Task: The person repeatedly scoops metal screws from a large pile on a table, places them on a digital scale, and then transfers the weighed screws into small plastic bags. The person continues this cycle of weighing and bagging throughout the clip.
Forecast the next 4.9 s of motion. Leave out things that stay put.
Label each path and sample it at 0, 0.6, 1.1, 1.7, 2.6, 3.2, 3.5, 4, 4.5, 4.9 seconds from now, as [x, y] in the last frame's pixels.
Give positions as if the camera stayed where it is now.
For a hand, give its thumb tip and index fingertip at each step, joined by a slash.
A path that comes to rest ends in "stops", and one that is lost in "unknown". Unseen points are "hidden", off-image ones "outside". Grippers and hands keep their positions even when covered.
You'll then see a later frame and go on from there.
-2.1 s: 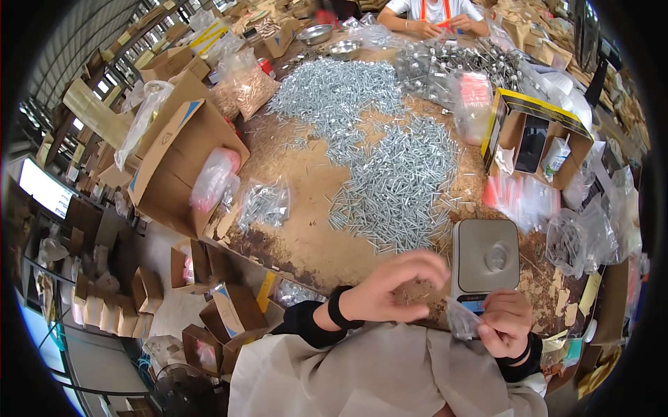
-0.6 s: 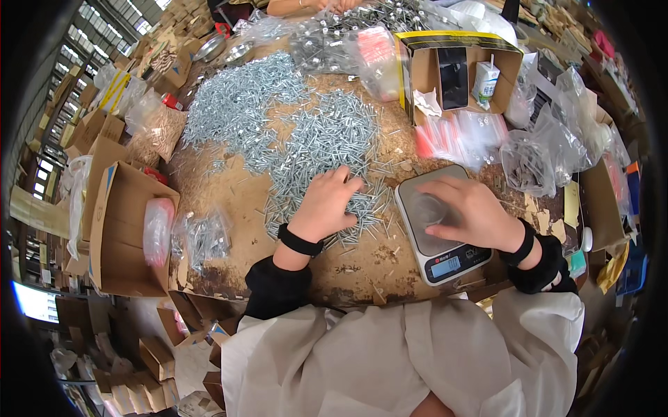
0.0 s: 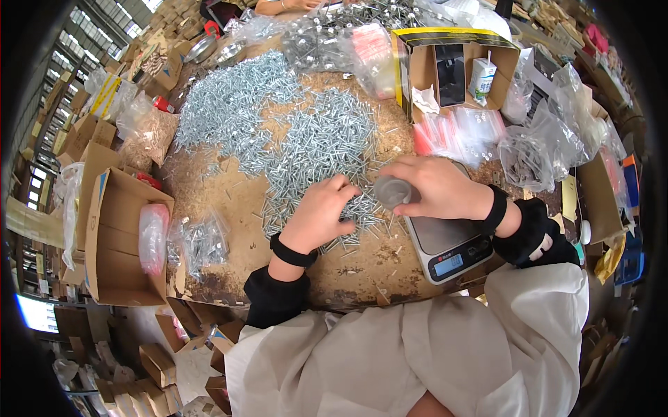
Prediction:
small clear plastic cup: [394, 192] [387, 184] [367, 184] [435, 207] stops
handful of silver screws: hidden [341, 195] [364, 180] [434, 204] stops
small flat metal plate: hidden hidden hidden hidden hidden [522, 162] [458, 200] [435, 215] stops
left hand: [346, 216]/[356, 196] [346, 197]/[351, 184] [355, 189]/[351, 170] [313, 169]/[314, 165] [302, 171]/[292, 143] [351, 173]/[354, 167] [358, 175]/[361, 171] [344, 171]/[347, 164] [372, 183]/[375, 176] [425, 206]/[428, 196]
right hand: [400, 211]/[386, 176] [393, 204]/[380, 171] [369, 208]/[364, 170] [490, 178]/[489, 153] [510, 172]/[509, 166] [519, 167]/[517, 157] [467, 208]/[458, 198] [492, 147]/[484, 138] [483, 152]/[474, 137] [490, 138]/[485, 124]

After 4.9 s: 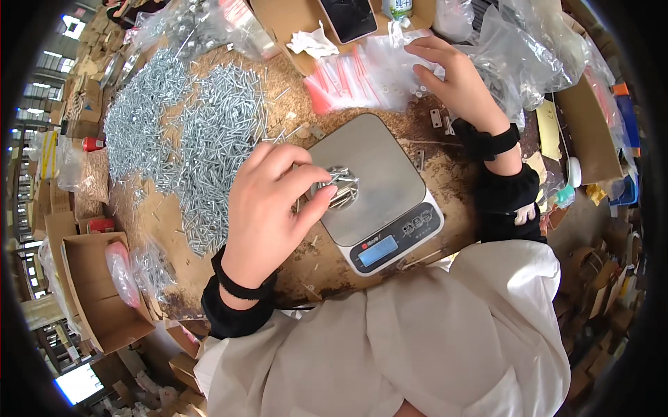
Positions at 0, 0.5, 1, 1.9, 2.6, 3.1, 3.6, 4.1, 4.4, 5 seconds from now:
small clear plastic cup: [338, 189] [338, 189] [338, 189] [338, 189] [338, 189] [338, 189] [345, 192] [362, 185] [370, 210] [368, 191]
small clear zip bag: [402, 50] [320, 159] [331, 196] [356, 272] [341, 278] [234, 206] [280, 191] [343, 200] [355, 203] [354, 213]
handful of silver screws: [338, 185] [338, 185] [338, 185] [338, 185] [338, 185] [338, 185] [342, 191] [357, 185] [351, 203] [350, 211]
small flat metal plate: [342, 197] [342, 197] [342, 197] [342, 197] [342, 197] [342, 197] [343, 203] [356, 177] hidden hidden
left hand: [322, 191]/[319, 179] [339, 224]/[296, 142] [329, 222]/[336, 202] [339, 240]/[354, 224] [323, 261]/[341, 215] [277, 202]/[246, 178] [295, 191]/[287, 172] [362, 211]/[351, 176] [389, 220]/[381, 169] [389, 230]/[387, 183]
right hand: [417, 66]/[408, 49] [409, 225]/[353, 169] [402, 257]/[340, 199] [344, 262]/[325, 244] [359, 304]/[366, 284] [374, 194]/[323, 129] [363, 206]/[332, 168] [379, 208]/[332, 117] [374, 229]/[319, 148] [381, 185]/[352, 141]

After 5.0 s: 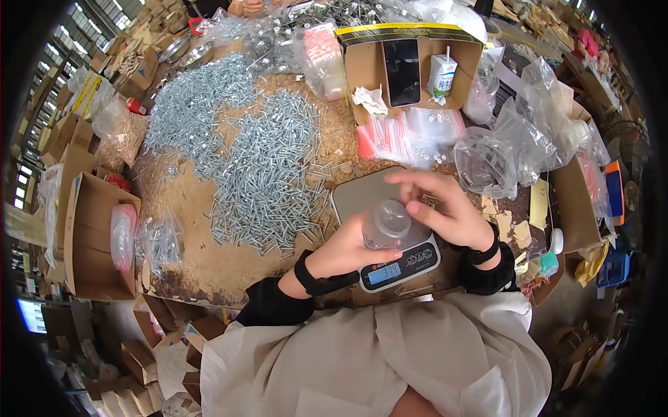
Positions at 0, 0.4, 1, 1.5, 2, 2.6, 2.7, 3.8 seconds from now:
small clear plastic cup: [388, 223] [398, 194] [394, 202] [384, 209] stops
small clear zip bag: [374, 238] [371, 238] [359, 256] [374, 271] [397, 256] [379, 273] [379, 276] hidden
handful of silver screws: [373, 233] [370, 238] [357, 264] [375, 275] [399, 262] hidden hidden hidden
left hand: [398, 256]/[404, 221] [386, 258]/[396, 223] [354, 258]/[376, 190] [377, 284]/[413, 241] [378, 244]/[376, 240] [376, 263]/[370, 260] [376, 265]/[370, 262] [250, 225]/[249, 201]
right hand: [405, 214]/[390, 181] [400, 217]/[386, 174] [398, 203]/[392, 177] [384, 276]/[381, 262] [412, 251]/[419, 251] [380, 268]/[386, 261] [380, 269]/[386, 263] [399, 230]/[392, 193]

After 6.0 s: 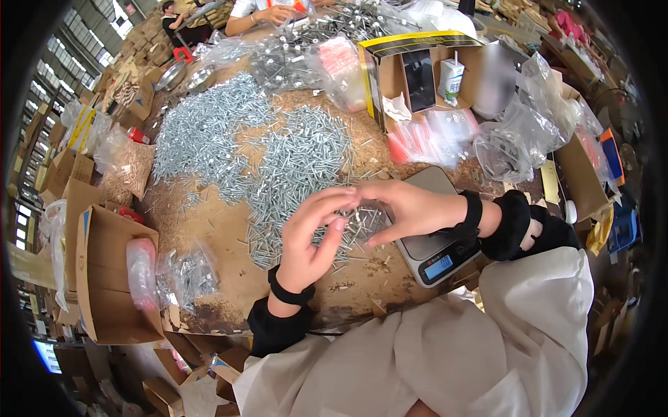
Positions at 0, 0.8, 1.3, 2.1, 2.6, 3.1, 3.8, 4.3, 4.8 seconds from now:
small clear plastic cup: [367, 222] [418, 209] stops
handful of silver screws: [361, 221] [416, 209] stops
small flat metal plate: hidden hidden hidden [469, 175] [473, 176] hidden hidden [436, 206] [422, 205]
left hand: [342, 215]/[352, 199] [339, 226]/[337, 212] [337, 229]/[336, 225] [372, 199]/[369, 190] [384, 215]/[386, 213] [386, 223]/[386, 220] [369, 207]/[369, 206] stops
right hand: [370, 248]/[347, 211] [500, 160]/[495, 146] [487, 163]/[486, 152] [483, 171]/[481, 158] [481, 192]/[473, 171] [500, 251]/[505, 224] [512, 248]/[512, 256] [434, 205]/[452, 213] [455, 120]/[451, 122]

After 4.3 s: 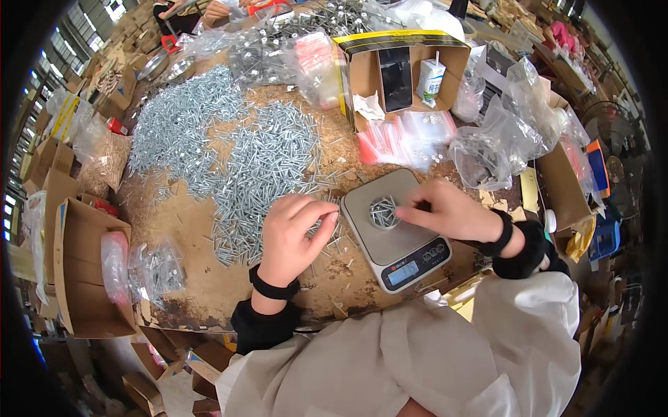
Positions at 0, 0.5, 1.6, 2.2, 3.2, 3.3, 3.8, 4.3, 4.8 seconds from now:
small clear zip bag: hidden hidden [424, 130] [343, 242] [378, 247] [376, 247] [373, 271] [352, 265] [363, 288]
small flat metal plate: [402, 211] [386, 209] stops
left hand: [330, 212]/[331, 210] [333, 211]/[331, 204] [332, 213]/[330, 204] [361, 238]/[355, 225] [378, 258]/[376, 247] [376, 258]/[368, 255] [361, 256]/[362, 265] [342, 249]/[346, 254] [354, 261]/[366, 217]
right hand: [399, 210]/[420, 219] [429, 122]/[425, 124] [430, 121]/[441, 122] [357, 234]/[382, 225] [379, 241]/[396, 221] [371, 240]/[389, 219] [372, 266]/[381, 252] [363, 281]/[362, 248] [368, 287]/[373, 272]

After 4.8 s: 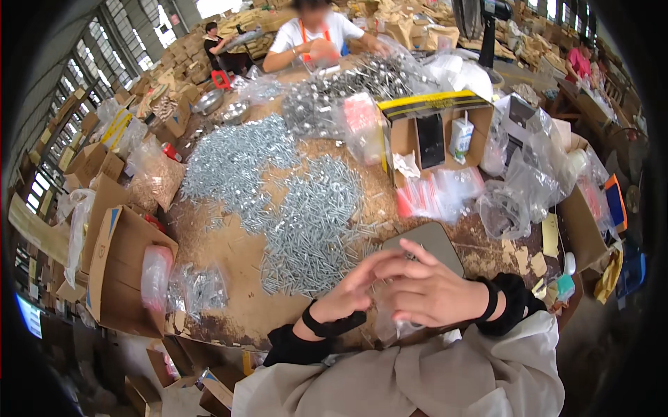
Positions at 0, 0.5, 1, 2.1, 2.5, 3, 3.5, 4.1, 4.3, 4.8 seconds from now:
small clear plastic cup: [412, 259] [412, 259] [414, 283] [420, 256] stops
small clear zip bag: [388, 318] [376, 284] [388, 291] [378, 292] [399, 321] [424, 330] [365, 322] hidden hidden hidden
handful of silver screws: [411, 260] [411, 260] [408, 281] [379, 303] [397, 325] [384, 325] [372, 325] hidden hidden hidden
small flat metal plate: [414, 254] [414, 254] [410, 278] hidden hidden hidden hidden hidden hidden hidden
left hand: [383, 295]/[396, 260] [393, 289]/[388, 267] [402, 303]/[400, 270] [386, 293]/[382, 237] [394, 320]/[404, 299] [414, 329]/[414, 326] [342, 314]/[340, 313] [266, 240]/[258, 227] [318, 239]/[306, 217] [315, 247]/[310, 233]
right hand: [393, 317]/[398, 305] [431, 282]/[420, 231] [413, 302]/[394, 251] [417, 291]/[412, 246] [407, 323]/[411, 316] [425, 334]/[433, 330] [423, 316]/[424, 316] [449, 279]/[444, 262] [445, 280]/[439, 245] [429, 272]/[420, 235]

